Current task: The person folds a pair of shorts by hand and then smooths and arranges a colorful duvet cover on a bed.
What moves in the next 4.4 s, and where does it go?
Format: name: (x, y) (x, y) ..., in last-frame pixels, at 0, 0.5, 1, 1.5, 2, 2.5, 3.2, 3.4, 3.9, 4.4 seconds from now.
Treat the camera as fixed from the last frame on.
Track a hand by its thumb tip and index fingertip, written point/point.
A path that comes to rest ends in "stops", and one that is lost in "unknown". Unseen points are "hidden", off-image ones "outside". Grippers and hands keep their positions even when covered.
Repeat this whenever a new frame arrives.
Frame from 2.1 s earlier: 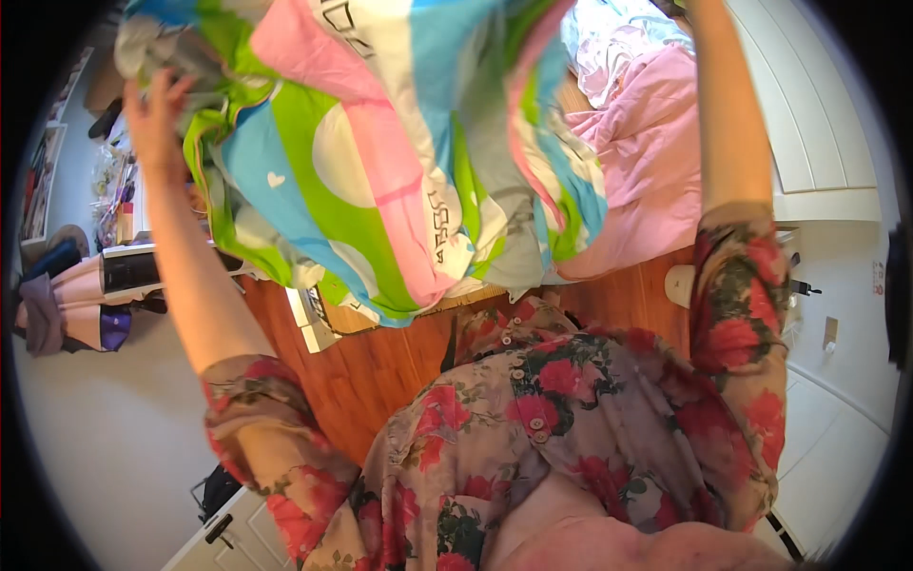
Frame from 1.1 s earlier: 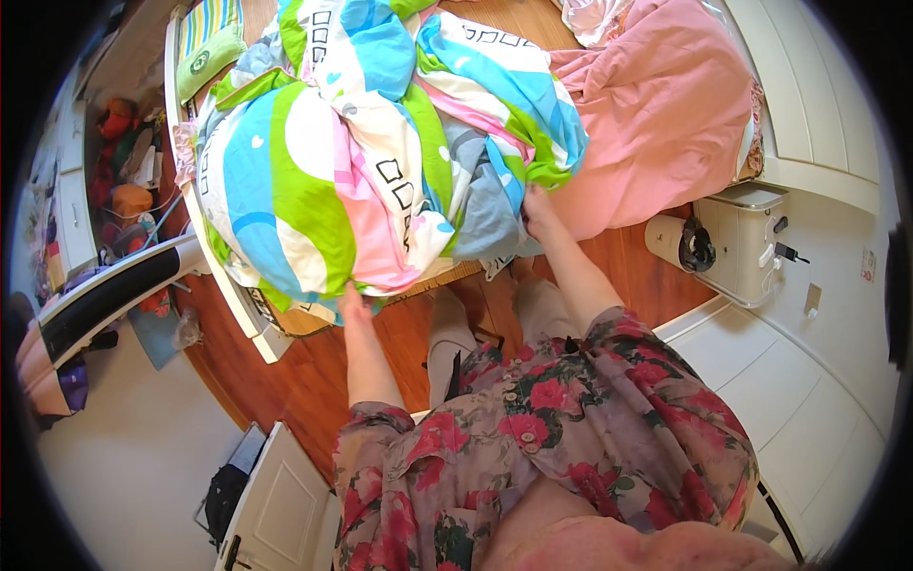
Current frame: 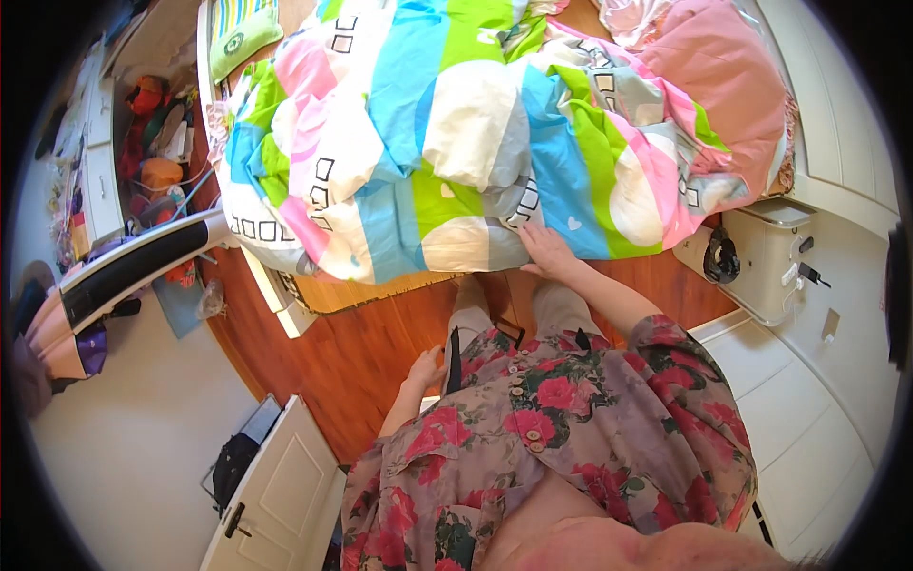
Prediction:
colorful striped duvet cover: (464, 136) (436, 153) (440, 160) (465, 111) (469, 97) (442, 108) (589, 113) (560, 110) (495, 101) (623, 258)
left hand: (445, 365)/(432, 345) (373, 255)/(357, 257) (348, 253)/(352, 253) (176, 194)/(186, 175) (409, 301)/(406, 300) (438, 229)/(411, 197) (437, 306)/(443, 290) (464, 325)/(467, 314) (406, 330)/(401, 316) (386, 264)/(378, 245)
right hand: (527, 256)/(525, 230) (502, 203)/(505, 203) (609, 210)/(602, 221) (723, 22)/(714, 18) (541, 170)/(541, 139) (557, 233)/(547, 230) (623, 187)/(628, 168) (580, 164)/(601, 137) (623, 175)/(620, 167) unknown

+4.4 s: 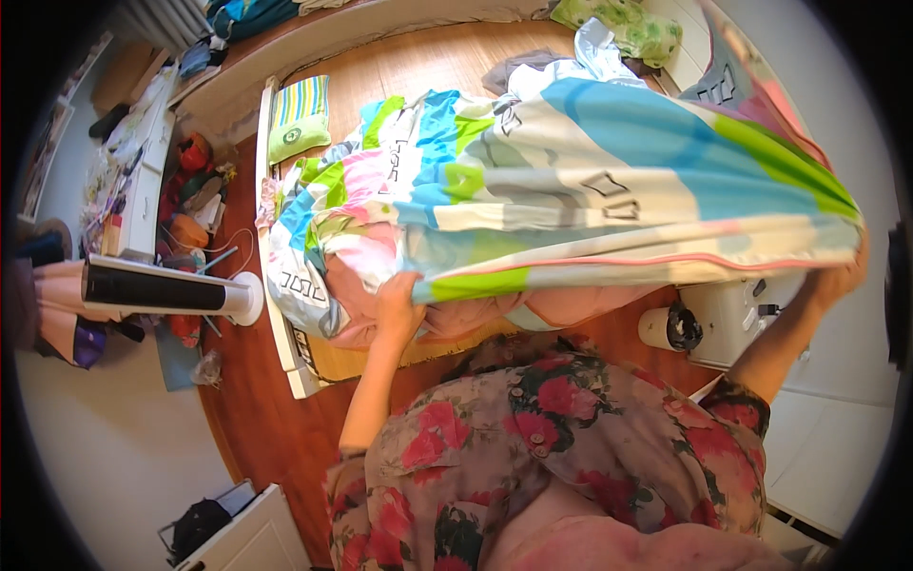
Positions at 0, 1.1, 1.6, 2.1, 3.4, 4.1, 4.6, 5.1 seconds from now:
colorful striped duvet cover: (549, 193) (459, 240) (475, 126) (526, 101) (440, 175) (403, 145) (415, 156) (455, 139)
pink quilt with light blue lining: (549, 304) (549, 304) (549, 304) (549, 304) (549, 304) (549, 304) (549, 304) (501, 267)
left hand: (424, 291)/(422, 273) (215, 345)/(210, 344) (271, 179)/(262, 183) (349, 117)/(345, 99) (431, 188)/(430, 187) (198, 166)/(191, 161) (242, 244)/(240, 234) (436, 339)/(411, 335)
right hand: (844, 228)/(848, 210) (561, 326)/(549, 318) (665, 46)/(663, 41) (778, 109)/(780, 100) (560, 162)/(547, 153) (589, 65)/(585, 56) (538, 124)/(523, 113) (506, 294)/(524, 293)

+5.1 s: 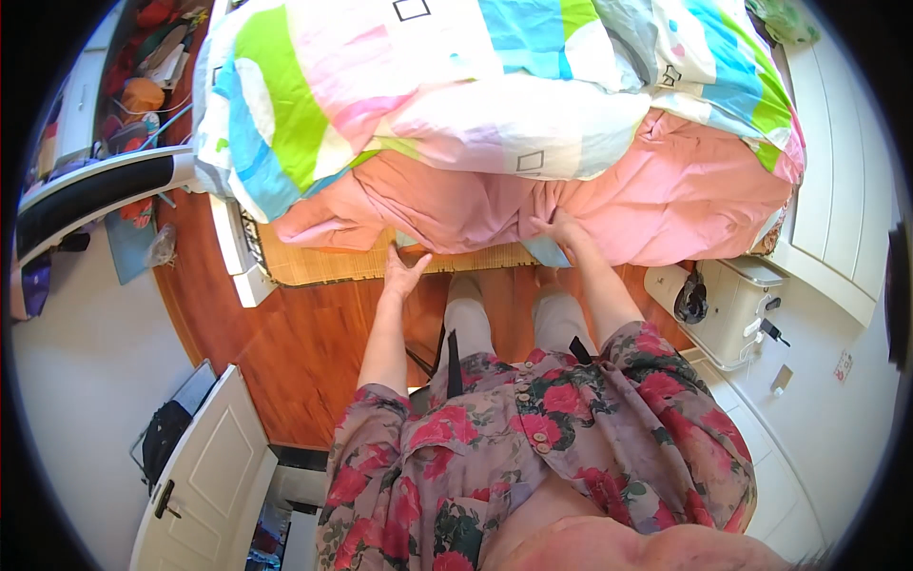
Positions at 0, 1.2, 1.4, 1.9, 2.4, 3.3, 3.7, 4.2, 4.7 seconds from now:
pink quilt with light blue lining: (549, 200) (583, 134) (562, 147) (543, 151) (573, 107) (560, 140) (538, 155) (555, 167) (572, 174)
left hand: (426, 250)/(394, 234) (317, 179)/(334, 172) (352, 193)/(356, 185) (450, 184)/(454, 170) (283, 192)/(296, 207) (341, 293)/(355, 321) (442, 348)/(429, 379) (410, 365)/(418, 371) (433, 197)/(427, 188)
right hand: (533, 215)/(554, 218) (583, 168)/(584, 143) (551, 237)/(552, 198) (634, 223)/(625, 216) (845, 226)/(842, 206) (824, 247)/(822, 249) (605, 82)/(593, 46) (496, 247)/(479, 244) (584, 286)/(569, 281)

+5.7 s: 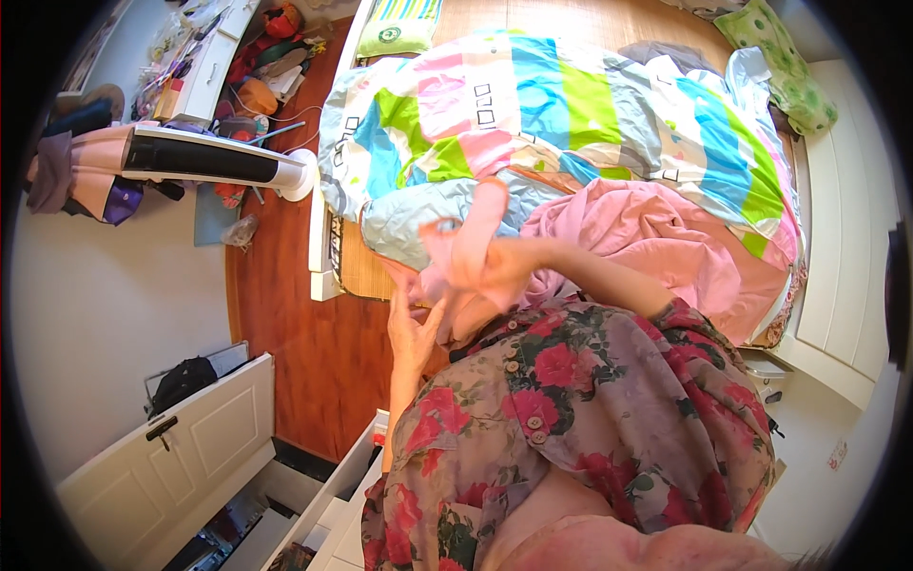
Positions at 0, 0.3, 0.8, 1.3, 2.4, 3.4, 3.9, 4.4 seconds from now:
pink quilt with light blue lining: (578, 243) (583, 247) (583, 234) (571, 242) (558, 256) (537, 228) (529, 242) (525, 242)
left hand: (446, 303)/(423, 280) (477, 312)/(475, 278) (230, 376)/(218, 360) (200, 414)/(189, 404) (473, 287)/(465, 271) (490, 334)/(489, 325) (452, 316)/(452, 309) (511, 275)/(509, 264)
right hand: (465, 286)/(450, 285) (477, 335)/(475, 322) (481, 269)/(459, 236) (681, 194)/(680, 188) (531, 247)/(522, 217) (612, 124)/(602, 121) (545, 204)/(524, 173) (541, 286)/(518, 275)

